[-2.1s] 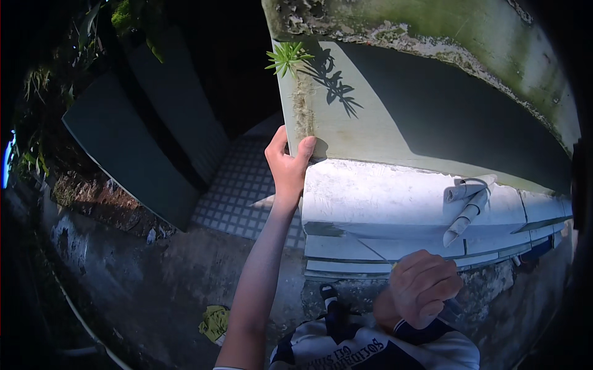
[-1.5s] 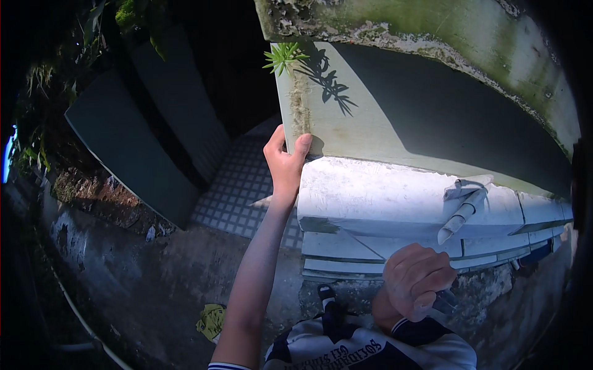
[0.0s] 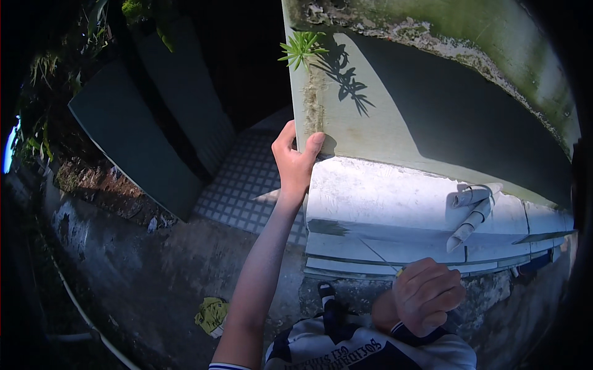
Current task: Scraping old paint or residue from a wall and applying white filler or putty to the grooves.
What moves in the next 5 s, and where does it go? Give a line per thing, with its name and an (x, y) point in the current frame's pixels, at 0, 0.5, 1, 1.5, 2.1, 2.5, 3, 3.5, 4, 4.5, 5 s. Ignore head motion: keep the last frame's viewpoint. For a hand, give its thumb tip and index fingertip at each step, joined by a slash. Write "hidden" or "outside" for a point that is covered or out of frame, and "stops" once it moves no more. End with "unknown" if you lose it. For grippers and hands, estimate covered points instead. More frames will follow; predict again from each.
metal scraper with yellow-black handle: (397, 272) (390, 265) (388, 265) (394, 277) (375, 261) (379, 261) (404, 266) (400, 264) (384, 261) (403, 268) (400, 274)
right hand: (429, 308)/(411, 305) (443, 322)/(423, 311) (417, 310)/(412, 300) (416, 323)/(410, 309) (400, 315)/(402, 301) (408, 323)/(405, 309) (429, 324)/(421, 306) (437, 310)/(422, 304) (420, 311)/(412, 306) (438, 313)/(424, 307) (427, 325)/(421, 308)

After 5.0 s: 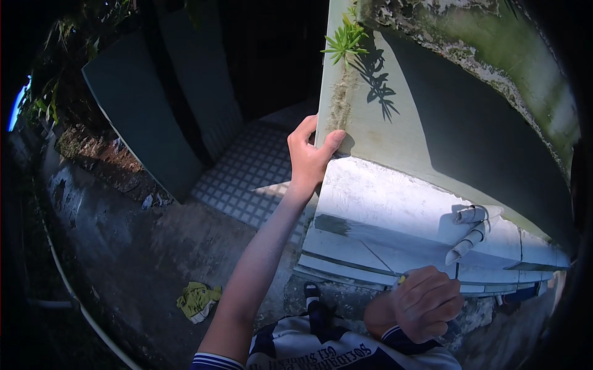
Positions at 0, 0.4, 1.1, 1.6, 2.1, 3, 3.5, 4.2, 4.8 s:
metal scraper with yellow-black handle: (400, 278) (401, 271) (406, 277) (386, 268) (374, 259) (385, 259) (401, 276) (385, 259) (391, 263)
left hand: (341, 133)/(334, 123) (341, 132)/(334, 123) (339, 131)/(331, 124) (341, 134)/(332, 127) (339, 132)/(330, 127) (332, 131)/(325, 123) stops
right hand: (422, 331)/(416, 315) (431, 327)/(419, 311) (426, 325)/(416, 318) (414, 319)/(411, 313) (411, 305)/(403, 300) (411, 306)/(401, 302) (416, 320)/(403, 307) (409, 315)/(399, 303) (417, 312)/(407, 305)

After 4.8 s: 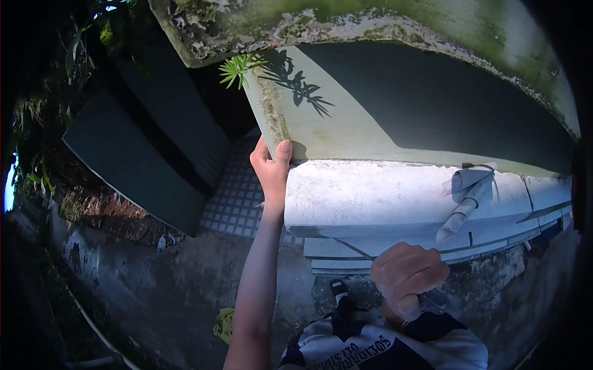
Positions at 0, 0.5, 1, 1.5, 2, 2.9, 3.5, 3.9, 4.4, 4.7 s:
metal scraper with yellow-black handle: (372, 260) (352, 253) (332, 297) (283, 315) (272, 330) (260, 359) (259, 360) (266, 362) (278, 357) (283, 343)
rolled gray-white sandpaper sheets: (465, 201) (465, 201) (465, 201) (465, 201) (459, 181) (347, 236) (375, 289) (400, 303) (339, 302) (345, 277)
left hand: (287, 140)/(286, 136) (292, 138)/(289, 134) (278, 272)/(294, 275) (286, 311)/(293, 313) (275, 329)/(278, 331) (268, 357)/(275, 357) (266, 358)/(273, 358) (273, 360)/(280, 360) (284, 354)/(291, 356) (292, 343)/(294, 344)
right hand: (406, 308)/(404, 298) (374, 296)/(377, 290) (317, 322)/(323, 314) (331, 342)/(346, 324) (454, 201)/(456, 157) (342, 242)/(336, 224) (359, 294)/(379, 264) (388, 314)/(390, 307) (343, 319)/(344, 310) (342, 293)/(350, 281)

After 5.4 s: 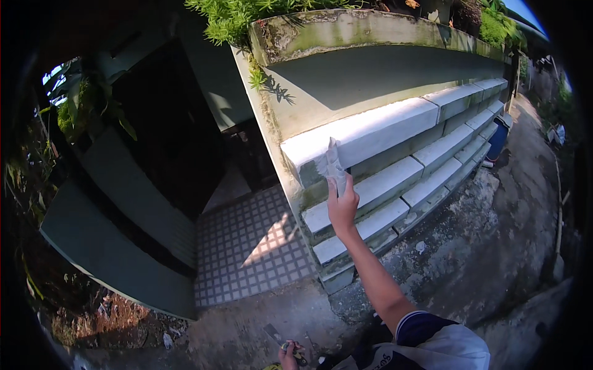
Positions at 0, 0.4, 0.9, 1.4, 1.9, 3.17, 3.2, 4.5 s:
metal scraper with yellow-black handle: (283, 343) (277, 343) (290, 339) (304, 339) (307, 344) (298, 348) (297, 347) (309, 340)
rolled gray-white sandpaper sheets: (335, 168) (348, 165) (349, 166) (366, 155) (351, 171) (393, 145) (393, 144) (396, 139)
left hand: (290, 342)/(295, 341) (284, 345)/(289, 344) (298, 341)/(303, 339) (313, 338)/(316, 336) (316, 344)/(319, 343) (305, 345)/(311, 347) (304, 344)/(310, 347) (315, 338)/(319, 337)
right hand: (327, 183)/(338, 174) (331, 180)/(340, 174) (339, 180)/(347, 174) (366, 167)/(374, 159) (362, 180)/(368, 164) (381, 159)/(389, 157) (379, 158)/(386, 158) (390, 148)/(393, 151)

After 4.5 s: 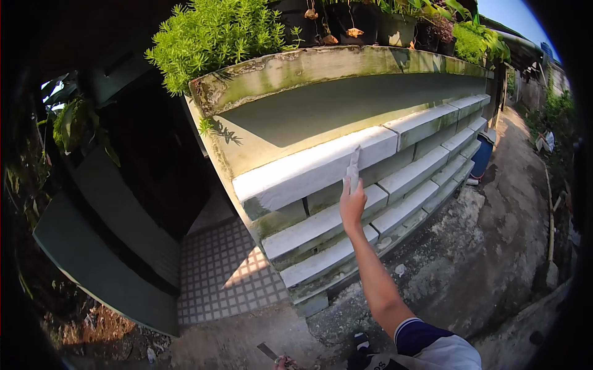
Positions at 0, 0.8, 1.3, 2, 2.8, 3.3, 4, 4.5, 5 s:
metal scraper with yellow-black handle: (276, 358) (266, 361) (261, 363) (266, 361) (265, 365) stops
rolled gray-white sandpaper sheets: (353, 170) (297, 200) (272, 210) (307, 198) (309, 195) (290, 203) (296, 210) (287, 221) (297, 214)
left hand: (282, 357)/(287, 356) (271, 359)/(276, 359) (267, 360)/(273, 359) (271, 359)/(277, 358) (271, 363)/(275, 362) stops
right hand: (346, 180)/(350, 183) (280, 220)/(289, 214) (272, 226)/(278, 215) (306, 212)/(312, 210) (300, 211)/(306, 211) (288, 219)/(297, 213) (301, 221)/(308, 219) (292, 229)/(300, 226) (290, 229)/(298, 227)

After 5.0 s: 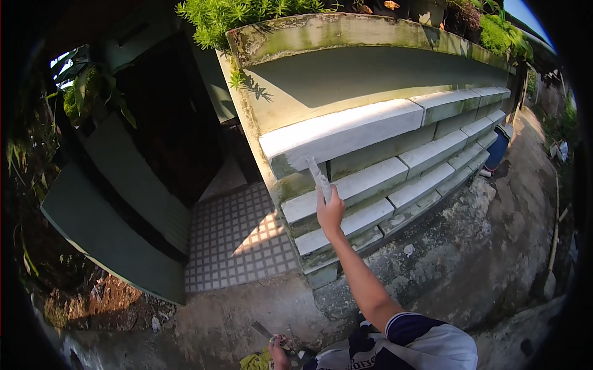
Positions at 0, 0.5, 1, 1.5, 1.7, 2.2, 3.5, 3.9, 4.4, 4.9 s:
rolled gray-white sandpaper sheets: (320, 179) (325, 159) (328, 165) (302, 172) (303, 173) (297, 176) (302, 177) (338, 170) (309, 171) (333, 173)
right hand: (312, 194)/(319, 192) (310, 179)/(318, 174) (318, 178)/(325, 177) (307, 183)/(315, 179) (309, 184)/(316, 181) (306, 186)/(314, 183) (305, 190)/(313, 183) (323, 181)/(329, 182) (310, 188)/(318, 180) (330, 183)/(337, 182)

